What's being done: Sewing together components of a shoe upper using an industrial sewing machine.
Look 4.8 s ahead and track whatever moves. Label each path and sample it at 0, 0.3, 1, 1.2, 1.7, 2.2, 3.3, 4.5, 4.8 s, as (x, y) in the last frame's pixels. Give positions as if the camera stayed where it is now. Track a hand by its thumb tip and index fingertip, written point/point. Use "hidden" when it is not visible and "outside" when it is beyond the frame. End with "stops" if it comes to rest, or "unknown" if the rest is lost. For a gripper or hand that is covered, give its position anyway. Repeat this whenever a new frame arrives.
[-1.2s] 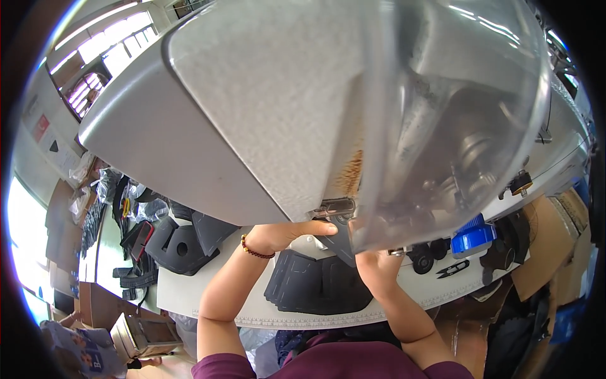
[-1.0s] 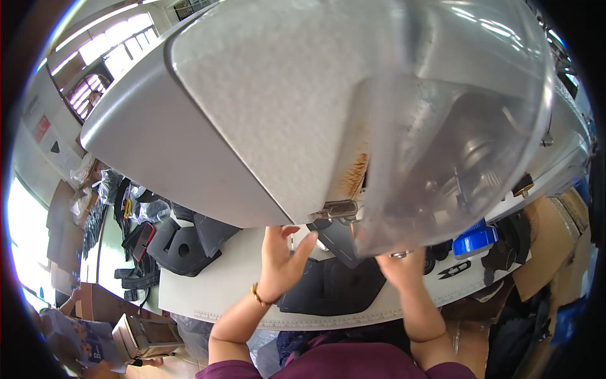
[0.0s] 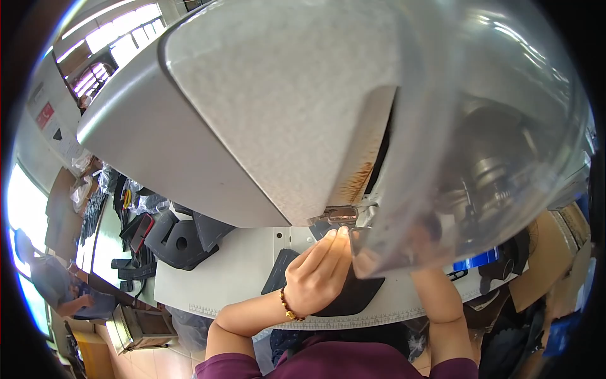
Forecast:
dark grey shoe upper piece: (347, 258) (347, 261) (341, 248) (339, 247) (339, 243) (327, 242) (342, 256) (348, 257) (346, 247)
left hand: (339, 256)/(342, 245) (336, 257)/(345, 237) (320, 249)/(340, 232) (310, 247)/(335, 232) (312, 250)/(334, 233) (336, 258)/(340, 253) (333, 256)/(344, 240) (334, 253)/(341, 241) (325, 251)/(338, 240)
right hand: (374, 205)/(378, 199) (371, 216)/(375, 210) (356, 236)/(361, 228) (355, 237)/(358, 227) (377, 239)/(391, 226) (371, 217)/(379, 197) (362, 229)/(362, 218) (366, 225)/(367, 214) (362, 226)/(365, 220)

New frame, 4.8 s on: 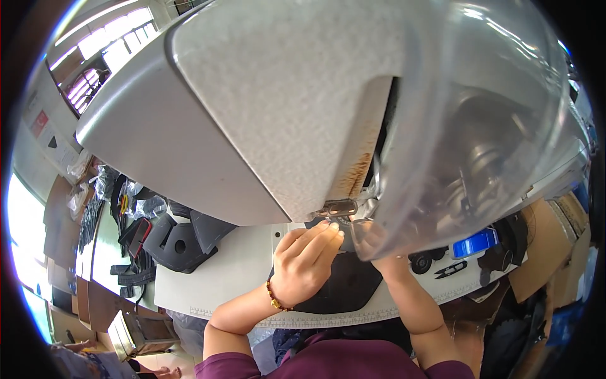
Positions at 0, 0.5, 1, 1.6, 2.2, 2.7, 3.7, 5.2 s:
dark grey shoe upper piece: (346, 244) (345, 243) (343, 256) (344, 261) (343, 251) (358, 268) (354, 269) (346, 273)
left hand: (325, 248)/(337, 237) (321, 245)/(334, 234) (331, 252)/(342, 234) (329, 249)/(340, 236) (315, 243)/(333, 229) (327, 251)/(343, 234) (325, 259)/(329, 253) (327, 250)/(337, 233)
right hand: (360, 222)/(363, 216) (365, 233)/(370, 227) (381, 207)/(386, 192) (362, 215)/(358, 201) (366, 229)/(370, 223) (378, 211)/(386, 199) (372, 224)/(374, 220) (378, 220)/(383, 206)

